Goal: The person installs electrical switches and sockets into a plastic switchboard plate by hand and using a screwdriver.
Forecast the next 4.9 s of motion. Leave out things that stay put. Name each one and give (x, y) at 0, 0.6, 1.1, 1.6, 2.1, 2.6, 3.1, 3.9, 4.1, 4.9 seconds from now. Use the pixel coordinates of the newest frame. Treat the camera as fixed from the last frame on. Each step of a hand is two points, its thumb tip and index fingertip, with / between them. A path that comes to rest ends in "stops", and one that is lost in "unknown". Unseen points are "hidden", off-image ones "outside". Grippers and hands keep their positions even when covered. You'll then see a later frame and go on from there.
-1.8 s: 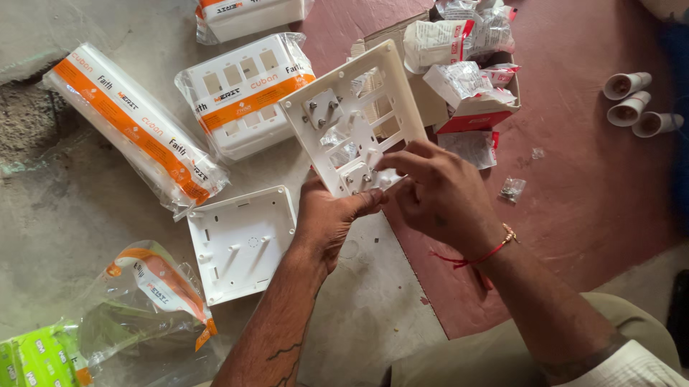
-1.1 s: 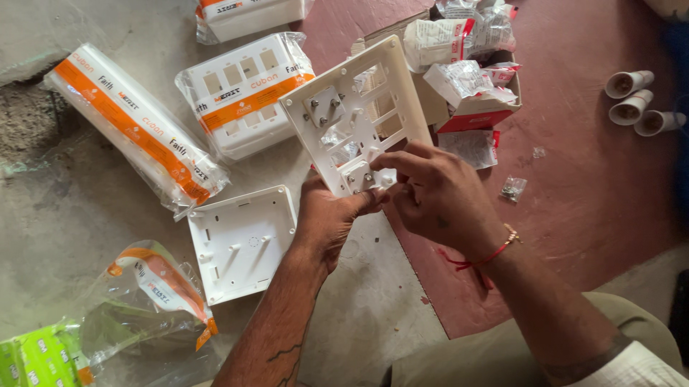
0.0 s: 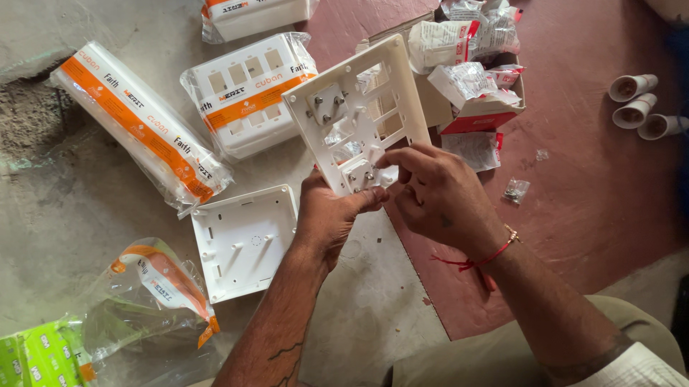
white switchboard plate with sockets: (356, 116) (306, 98) (377, 102) (362, 105) (344, 180) (304, 237) (399, 228) (400, 205) (404, 212) (397, 212)
small metal screw: hidden (341, 218) hidden hidden hidden hidden (410, 172) (407, 169) (413, 156) hidden
left hand: (385, 194)/(377, 165) (353, 165)/(345, 150) (372, 173)/(361, 160) (301, 132)/(293, 119) (261, 115)/(292, 110) (270, 146)/(303, 154) (367, 159)/(395, 161) (406, 194)/(404, 158) (407, 203)/(406, 163) (405, 186)/(404, 159)
right hand: (398, 188)/(383, 161) (359, 221)/(350, 205) (351, 235)/(343, 213) (353, 231)/(352, 221) (332, 233)/(321, 207) (358, 189)/(361, 185) (426, 173)/(408, 175) (420, 163)/(409, 167) (423, 156)/(413, 156) (403, 175)/(406, 170)

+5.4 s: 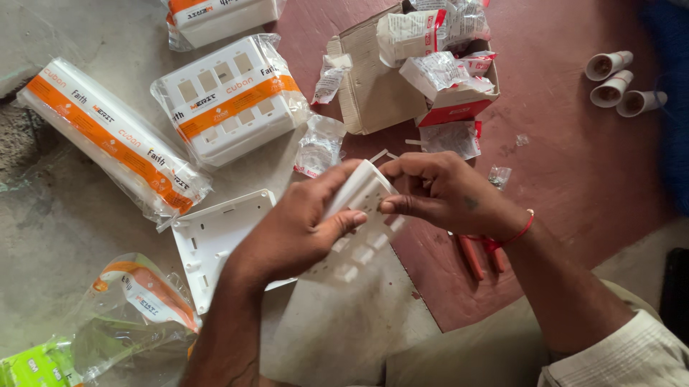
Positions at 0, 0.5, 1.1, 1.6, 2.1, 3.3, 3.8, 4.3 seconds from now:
white switchboard plate with sockets: (353, 224) (382, 178) (378, 179) (373, 193) (371, 203) (373, 217) (364, 220) (340, 196)
left hand: (360, 221)/(362, 172) (343, 165)/(314, 153) (345, 175)/(349, 159) (358, 200)/(350, 148) (369, 233)/(361, 176) (364, 218)/(368, 196) (363, 205)/(359, 170) (356, 160)/(338, 158)
right hand: (384, 208)/(373, 182) (390, 173)/(382, 157) (387, 177)/(379, 160) (406, 189)/(383, 173) (413, 216)/(398, 202) (393, 223)/(402, 196) (403, 208)/(379, 192) (382, 204)/(374, 165)

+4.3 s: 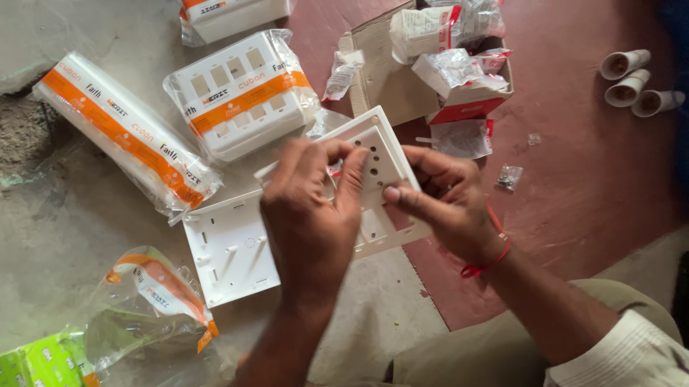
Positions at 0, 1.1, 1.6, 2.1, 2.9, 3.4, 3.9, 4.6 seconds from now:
white switchboard plate with sockets: (350, 185) (305, 132) (318, 138) (347, 179) (377, 229) (376, 227) stops
left hand: (368, 148)/(350, 145) (248, 128)/(252, 129) (250, 129)/(269, 135) (301, 144)/(313, 149) (361, 173)/(372, 188) (362, 171)/(372, 187) stops
right hand: (392, 194)/(384, 155) (395, 220)/(403, 211) (377, 233)/(381, 235) (383, 281)/(381, 283) (383, 192)/(383, 183) (380, 189)/(379, 178) (375, 188)/(377, 177) (385, 175)/(392, 176)

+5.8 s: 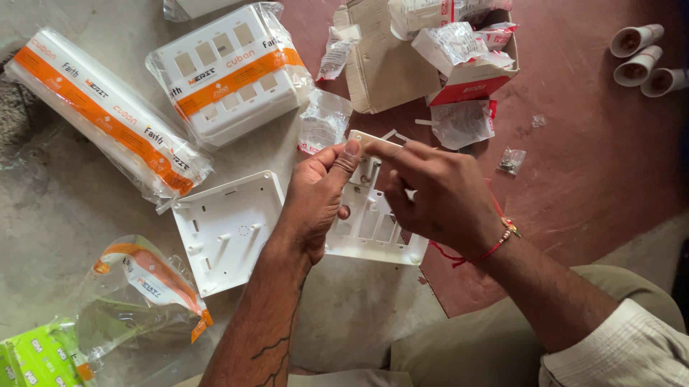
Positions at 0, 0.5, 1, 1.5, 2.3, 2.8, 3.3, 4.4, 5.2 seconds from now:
right hand: (393, 180)/(364, 143) (396, 168)/(377, 144) (391, 177)/(360, 141) (392, 187)/(365, 142) (386, 172)/(372, 145) (393, 183)/(368, 140) (389, 182)/(361, 139) (392, 190)/(365, 146) (368, 179)/(380, 166)

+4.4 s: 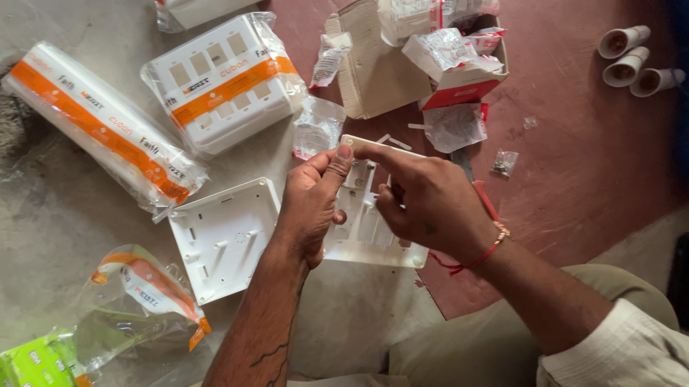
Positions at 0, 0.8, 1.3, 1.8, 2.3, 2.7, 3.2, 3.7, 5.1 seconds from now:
white switchboard plate with sockets: (379, 203) (371, 200) (365, 187) (407, 213) (338, 129) (320, 136) (342, 150) (346, 147) (364, 150)
yellow screwdriver: hidden hidden hidden (445, 206) (459, 178) (428, 130) (385, 174) (386, 173) (401, 177)
left hand: (345, 149)/(362, 157) (344, 150)/(353, 150) (315, 159)/(313, 139) (380, 230)/(385, 197) (312, 142)/(313, 129) (324, 156)/(310, 136) (346, 183)/(336, 149) (347, 183)/(334, 147) (353, 176)/(354, 156)
right hand: (384, 194)/(357, 151) (360, 185)/(372, 171) (364, 235)/(363, 207) (421, 169)/(404, 170) (458, 124)/(445, 136) (431, 142)/(416, 117) (376, 184)/(377, 162) (373, 177)/(378, 162) (385, 190)/(404, 173)

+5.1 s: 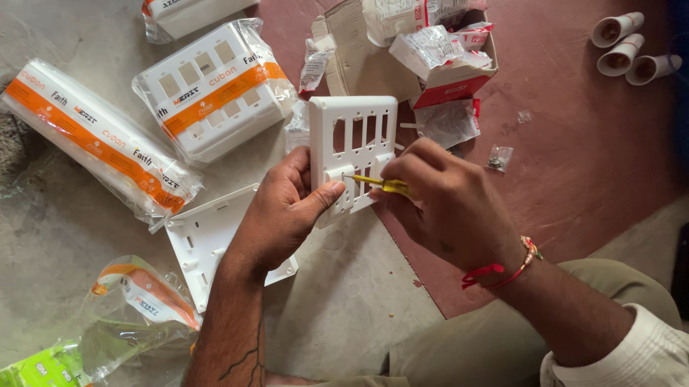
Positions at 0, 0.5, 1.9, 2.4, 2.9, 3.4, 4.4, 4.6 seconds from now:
yellow screwdriver: (388, 185) (386, 188) (383, 191) (381, 191) (382, 186) (378, 189) (361, 195) (353, 190)
left hand: (341, 185)/(343, 164) (337, 188)/(335, 170) (336, 189)/(322, 173) (337, 187)/(323, 171) (340, 192)/(321, 179) (340, 191)/(326, 175) (329, 181)/(323, 164) (331, 183)/(321, 163)
right hand: (372, 199)/(391, 181) (369, 199)/(385, 179) (366, 199)/(386, 182) (372, 203)/(386, 184) (370, 200)/(389, 186) (370, 206)/(387, 191) (365, 211)/(365, 192) (375, 204)/(371, 184)

